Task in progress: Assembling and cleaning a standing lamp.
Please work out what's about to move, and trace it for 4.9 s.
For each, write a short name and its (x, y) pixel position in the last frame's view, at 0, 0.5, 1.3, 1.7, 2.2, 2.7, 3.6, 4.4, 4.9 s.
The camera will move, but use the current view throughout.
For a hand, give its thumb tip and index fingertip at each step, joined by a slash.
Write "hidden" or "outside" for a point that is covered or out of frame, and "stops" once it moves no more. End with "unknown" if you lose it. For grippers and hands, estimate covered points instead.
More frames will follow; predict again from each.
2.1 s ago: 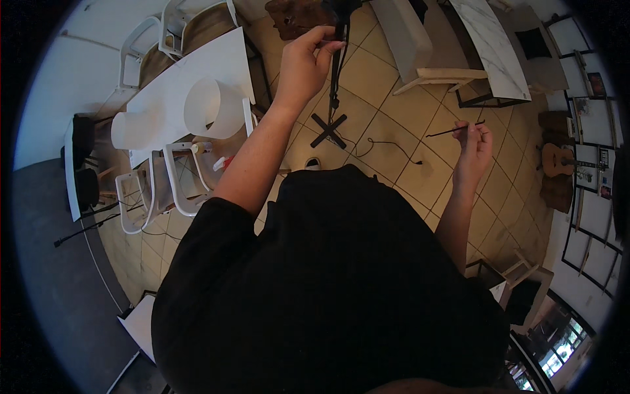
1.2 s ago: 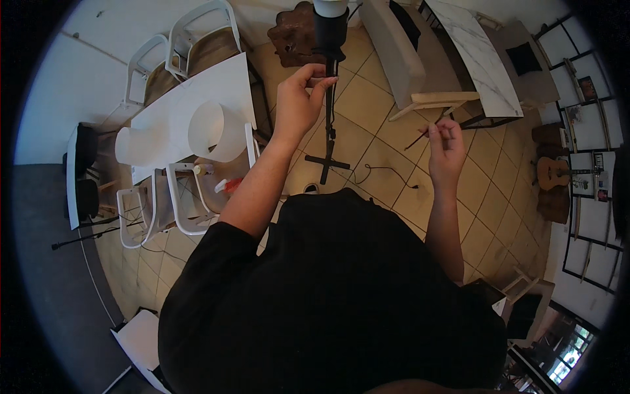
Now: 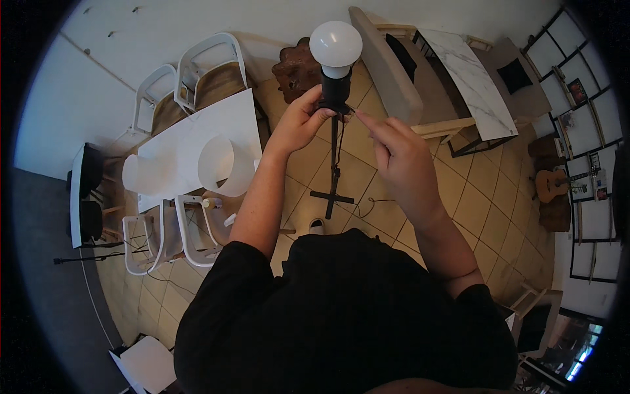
black standing lamp with white bulb: (336, 92) (340, 92) (342, 94) (341, 97) (336, 97) (334, 97) (340, 78) (324, 75) (318, 80)
thin black shade support rod: (358, 115) hidden hidden hidden (364, 177) (339, 156) (381, 132) (349, 69) (349, 72)
left hand: (333, 111)/(340, 92) (337, 111)/(342, 93) (340, 111)/(343, 94) (336, 112)/(337, 94) (336, 119)/(341, 100) (333, 120)/(337, 102) (340, 102)/(339, 85) (327, 96)/(310, 78) (324, 100)/(304, 83)
right hand: (378, 140)/(361, 114) (372, 149)/(356, 113) (369, 154)/(354, 114) (368, 168)/(356, 124) (361, 183)/(370, 114) (346, 215)/(363, 134) (408, 161)/(427, 122) (364, 113)/(362, 55) (363, 105)/(362, 46)

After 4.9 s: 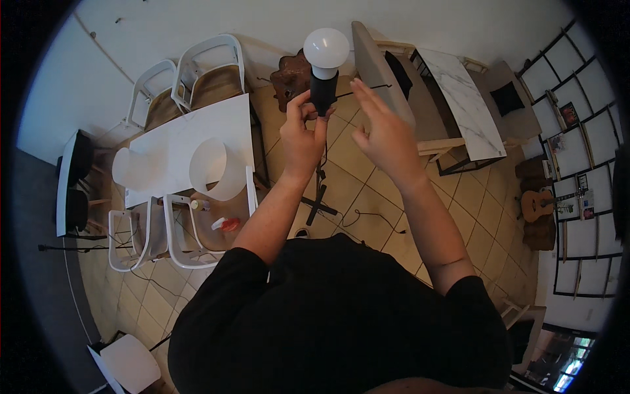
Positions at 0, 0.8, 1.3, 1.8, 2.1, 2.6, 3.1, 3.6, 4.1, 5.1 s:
black standing lamp with white bulb: (323, 93) (322, 99) (326, 102) (327, 105) (325, 106) (323, 109) (333, 118) (326, 110) (330, 108) (321, 108)
thin black shade support rod: (362, 90) (372, 106) (372, 106) (372, 106) (372, 106) (379, 103) (381, 112) (366, 111) (366, 111) (354, 98)
left hand: (326, 112)/(309, 94) (327, 117)/(308, 100) (329, 120)/(311, 102) (328, 124)/(310, 105) (329, 126)/(310, 105) (326, 127)/(307, 108) (334, 133)/(315, 114) (330, 129)/(310, 110) (335, 126)/(315, 108) (337, 111)/(311, 113)
right hand: (364, 121)/(370, 65) (382, 120)/(387, 66) (362, 120)/(362, 66) (368, 129)/(370, 77) (396, 116)/(396, 98) (350, 104)/(353, 97) (355, 111)/(364, 107) (367, 145)/(383, 95) (366, 139)/(370, 88) (359, 103)/(360, 94)

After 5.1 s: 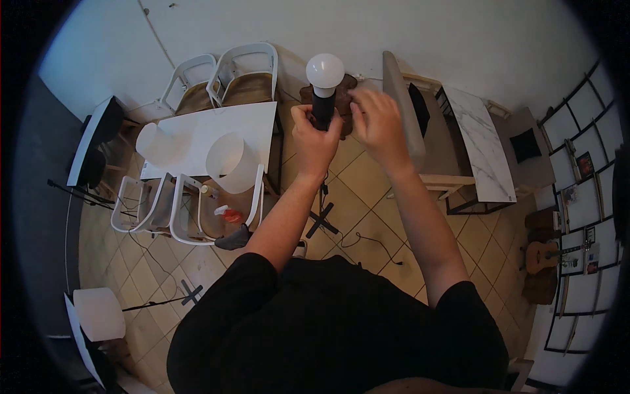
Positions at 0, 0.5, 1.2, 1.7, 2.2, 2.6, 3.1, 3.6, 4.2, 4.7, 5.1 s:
black standing lamp with white bulb: (323, 108) (322, 111) (321, 112) (329, 112) (330, 112) (329, 110) (335, 111) (343, 115) (356, 129) (340, 124) (324, 121)
thin black shade support rod: (350, 102) (346, 117) (366, 115) stops
thin black shade support rod: hidden hidden hidden hidden hidden hidden hidden (293, 129) (323, 127) (316, 121) (308, 159)
left hand: (336, 112)/(314, 111) (334, 114)/(313, 113) (332, 116)/(310, 114) (338, 120)/(315, 115) (340, 121)/(317, 116) (340, 118)/(315, 114) (333, 134)/(319, 108) (310, 118)/(311, 118) (339, 121)/(331, 135) (322, 114)/(320, 133) (312, 114)/(316, 130)
right hand: (353, 107)/(356, 100) (349, 118)/(350, 116) (361, 142)/(369, 93) (369, 136)/(376, 89) (369, 145)/(380, 96) (387, 149)/(399, 120) (363, 118)/(352, 117) (346, 115)/(341, 114) (359, 130)/(354, 124) (362, 114)/(351, 115) (355, 120)/(337, 121)

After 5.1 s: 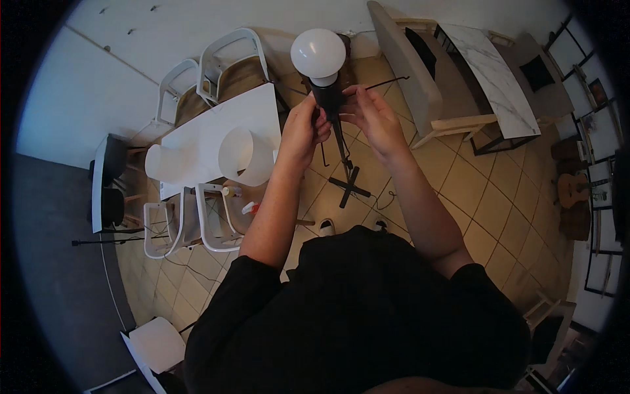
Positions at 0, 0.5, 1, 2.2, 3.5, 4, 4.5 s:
black standing lamp with white bulb: (328, 98) (314, 76) (314, 76) (329, 71) (341, 72) (338, 73) (336, 76)
thin black shade support rod: (322, 146) (329, 175) (330, 173) (335, 129) (379, 98) (369, 78) (365, 81)
left hand: (312, 94)/(321, 111) (307, 140)/(320, 138) (311, 138)/(324, 130) (323, 106)/(313, 87) (342, 97)/(331, 88) (342, 96)/(330, 90) (340, 100)/(328, 93)
right hand: (363, 89)/(342, 94) (351, 118)/(334, 120) (361, 115)/(347, 117) (336, 134)/(332, 127) (384, 103)/(380, 96) (381, 83)/(370, 75) (384, 85)/(366, 75)

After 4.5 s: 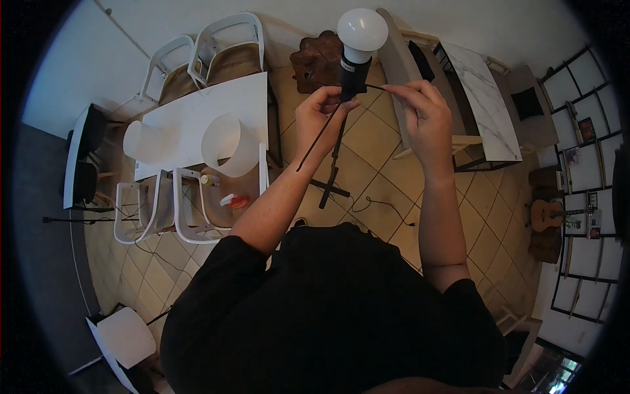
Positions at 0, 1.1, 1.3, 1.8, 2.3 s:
black standing lamp with white bulb: (353, 79) (355, 80) (348, 79) (344, 79) (338, 80)
left hand: (355, 104)/(344, 95) (356, 106)/(346, 97) (353, 104)/(342, 97) (354, 104)/(340, 99) (347, 105)/(322, 83)

